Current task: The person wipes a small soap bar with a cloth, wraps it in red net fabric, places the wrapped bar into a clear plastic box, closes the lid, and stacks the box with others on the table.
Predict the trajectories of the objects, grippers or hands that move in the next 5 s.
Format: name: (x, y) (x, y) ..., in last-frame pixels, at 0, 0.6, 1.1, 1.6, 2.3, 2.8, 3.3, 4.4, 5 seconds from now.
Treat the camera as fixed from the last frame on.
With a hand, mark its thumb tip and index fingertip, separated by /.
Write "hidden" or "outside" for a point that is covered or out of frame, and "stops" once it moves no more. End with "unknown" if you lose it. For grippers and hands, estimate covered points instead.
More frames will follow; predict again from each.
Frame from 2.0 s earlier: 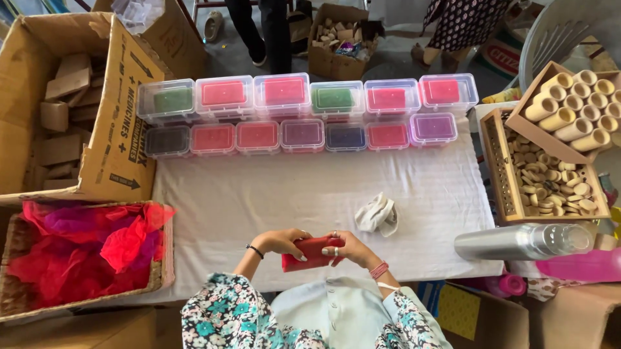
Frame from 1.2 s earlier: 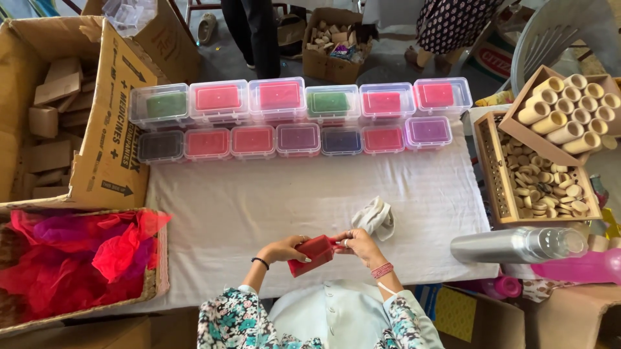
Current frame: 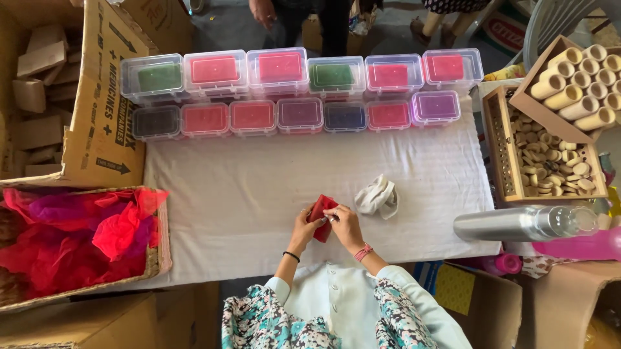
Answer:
soap bar wrapped in red net: (322, 216) (325, 214) (326, 215) (322, 214) (318, 215) (319, 221) (317, 222) (330, 195) (319, 196)
left hand: (324, 219)/(319, 201) (323, 218)/(329, 206) (323, 218)/(328, 214) (321, 217)/(309, 202) (319, 217)/(312, 201) (320, 220)/(314, 204) (320, 220)/(314, 203) (328, 222)/(316, 202) (311, 234)/(305, 215)
right hand: (328, 213)/(324, 210) (335, 224)/(330, 218) (328, 200)/(326, 195) (328, 211)/(323, 202) (329, 238)/(318, 207) (331, 234)/(321, 211) (332, 234)/(320, 215) (336, 191)/(344, 190) (342, 195)/(346, 190)

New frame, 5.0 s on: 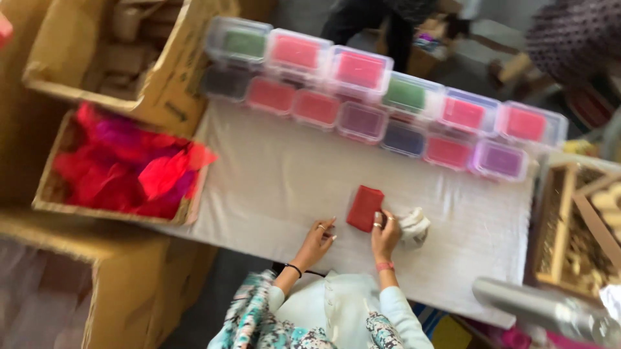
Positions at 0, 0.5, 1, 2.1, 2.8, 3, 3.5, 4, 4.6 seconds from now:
soap bar wrapped in red net: (365, 208) (375, 197) stops
white wiping cloth: (413, 227) (413, 227) (413, 227) (413, 227) (413, 227) (413, 227) (413, 227) (412, 221) (391, 193)
clear plastic box with hinged lid: hidden outside outside hidden (384, 225) (378, 220) (373, 218) (381, 199) (377, 203)
left hand: (334, 238)/(334, 218) (205, 233)/(196, 219) (102, 246)/(68, 243) unknown
right hand: (378, 212)/(383, 209) (390, 219)/(397, 213) (395, 243)/(414, 249) (357, 235)/(371, 229) (386, 242)/(389, 219) (374, 238)/(387, 215) (363, 237)/(378, 213) (388, 231)/(394, 212) (362, 224)/(359, 202)

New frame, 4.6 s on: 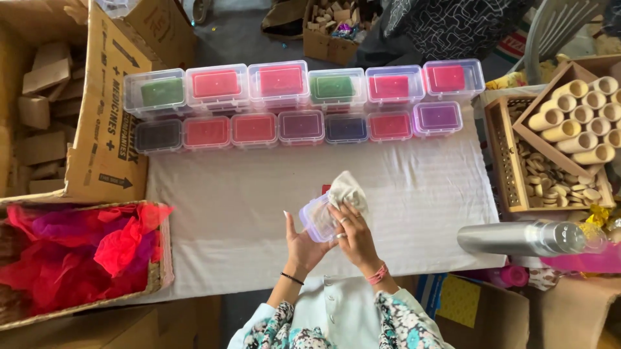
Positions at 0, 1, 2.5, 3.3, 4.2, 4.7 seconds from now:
white wiping cloth: (346, 194) (332, 208) (333, 201) (333, 222) (328, 212) (324, 227)
clear plastic box with hinged lid: (321, 218) (312, 219) (313, 215) (306, 218) (321, 204) (328, 207)
left hand: (287, 211)/(324, 205) (297, 216)/(319, 205) (287, 212)/(312, 197) (272, 206)/(306, 210) (299, 213)/(309, 211) (302, 216)/(312, 216)
right hand: (334, 230)/(323, 212) (330, 240)/(318, 216) (327, 214)/(328, 188) (336, 236)/(330, 220) (327, 233)/(329, 211) (317, 242)/(312, 230)

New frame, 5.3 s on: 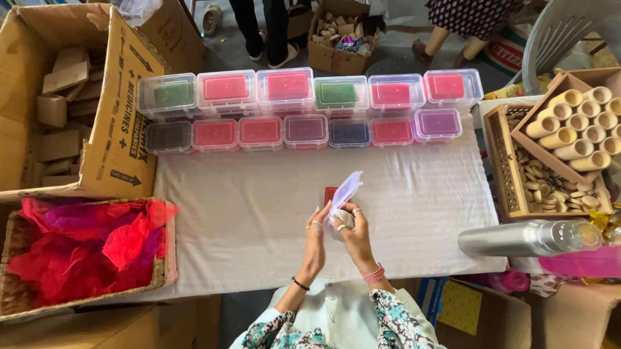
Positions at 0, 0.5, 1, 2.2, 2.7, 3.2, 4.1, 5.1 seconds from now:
white wiping cloth: (342, 219) (335, 227) (371, 211) (337, 178) (339, 175) (363, 207) (329, 211) (344, 206)
clear plastic box with hinged lid: (340, 207) (333, 212) (330, 210) (319, 205) (314, 209) (333, 205) (325, 200) (341, 206)
left hand: (319, 222)/(324, 203) (316, 214)/(299, 200) (308, 214)/(314, 212) (302, 205)/(321, 199) (302, 212)/(317, 204) (300, 212)/(311, 208) (303, 214)/(312, 209) (323, 218)/(329, 209)
right hand: (336, 217)/(338, 205) (345, 220)/(334, 208) (362, 209)/(364, 202) (330, 220)/(325, 199) (331, 208)/(331, 185) (359, 203)/(355, 206) (331, 227)/(321, 208) (347, 220)/(340, 207)

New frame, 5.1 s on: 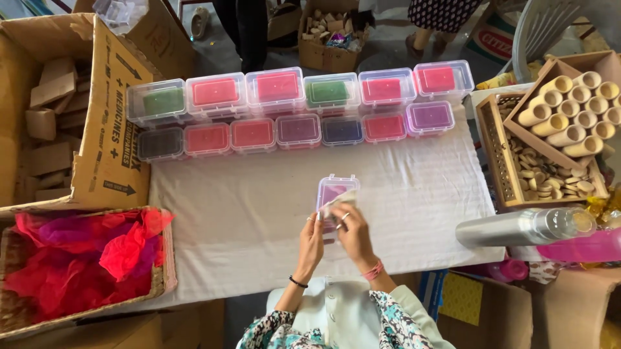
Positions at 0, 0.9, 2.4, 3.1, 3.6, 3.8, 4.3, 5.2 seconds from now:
soap bar wrapped in red net: (335, 195) (335, 195) (335, 195) (335, 195) (335, 195) (335, 195) (335, 195) (341, 228)
white wiping cloth: (339, 205) (333, 225) (345, 195) (314, 201) (349, 200) (378, 198) (384, 215) (384, 215)
clear plastic box with hinged lid: (336, 205) (323, 205) (323, 206) (328, 205) (311, 212) (271, 204) (292, 222) (292, 222)
left hand: (318, 218)/(324, 208) (304, 220)/(311, 210) (308, 212)/(321, 203) (293, 207)/(309, 205) (275, 208)/(290, 201) (261, 210)/(271, 199) (319, 237)/(314, 225) (332, 231)/(331, 225)
right hand: (342, 218)/(335, 206) (333, 225)/(329, 217) (340, 212)/(335, 196) (307, 236)/(300, 215) (358, 208)/(358, 193) (375, 202)/(384, 186) (338, 200)/(337, 179) (349, 223)/(348, 213)

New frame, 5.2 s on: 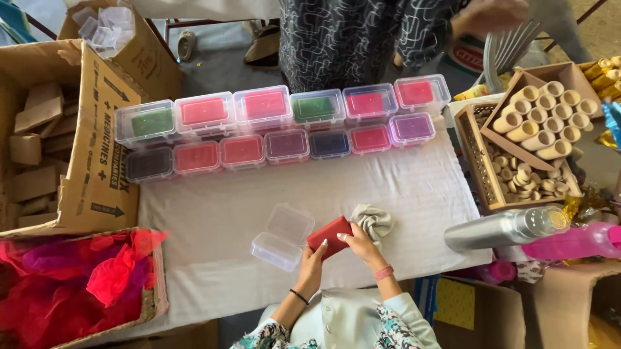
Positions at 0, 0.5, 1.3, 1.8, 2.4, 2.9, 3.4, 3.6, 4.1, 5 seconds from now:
soap bar wrapped in red net: (330, 238) (333, 243) (326, 250) (323, 256) (334, 244) (337, 241) (321, 248) (318, 246) (314, 246) (318, 249)
clear plastic box with hinged lid: (282, 238) (282, 238) (282, 238) (282, 238) (282, 238) (304, 239) (323, 230) (321, 231) (313, 229) (317, 233)
left hand: (324, 243)/(323, 237) (325, 239)/(330, 234) (305, 235)/(321, 230) (309, 242)/(323, 242) (291, 224)/(284, 213) (281, 243)/(272, 231) (310, 239)/(305, 234) (306, 240)/(304, 234) stops
right hand: (340, 234)/(339, 225) (342, 245)/(338, 233) (337, 256)/(336, 246) (334, 260)/(330, 247) (341, 245)/(341, 234) (344, 241)/(345, 230) (328, 241)/(329, 233) (332, 235)/(334, 230) (330, 234)/(330, 227) (336, 237)/(349, 215)

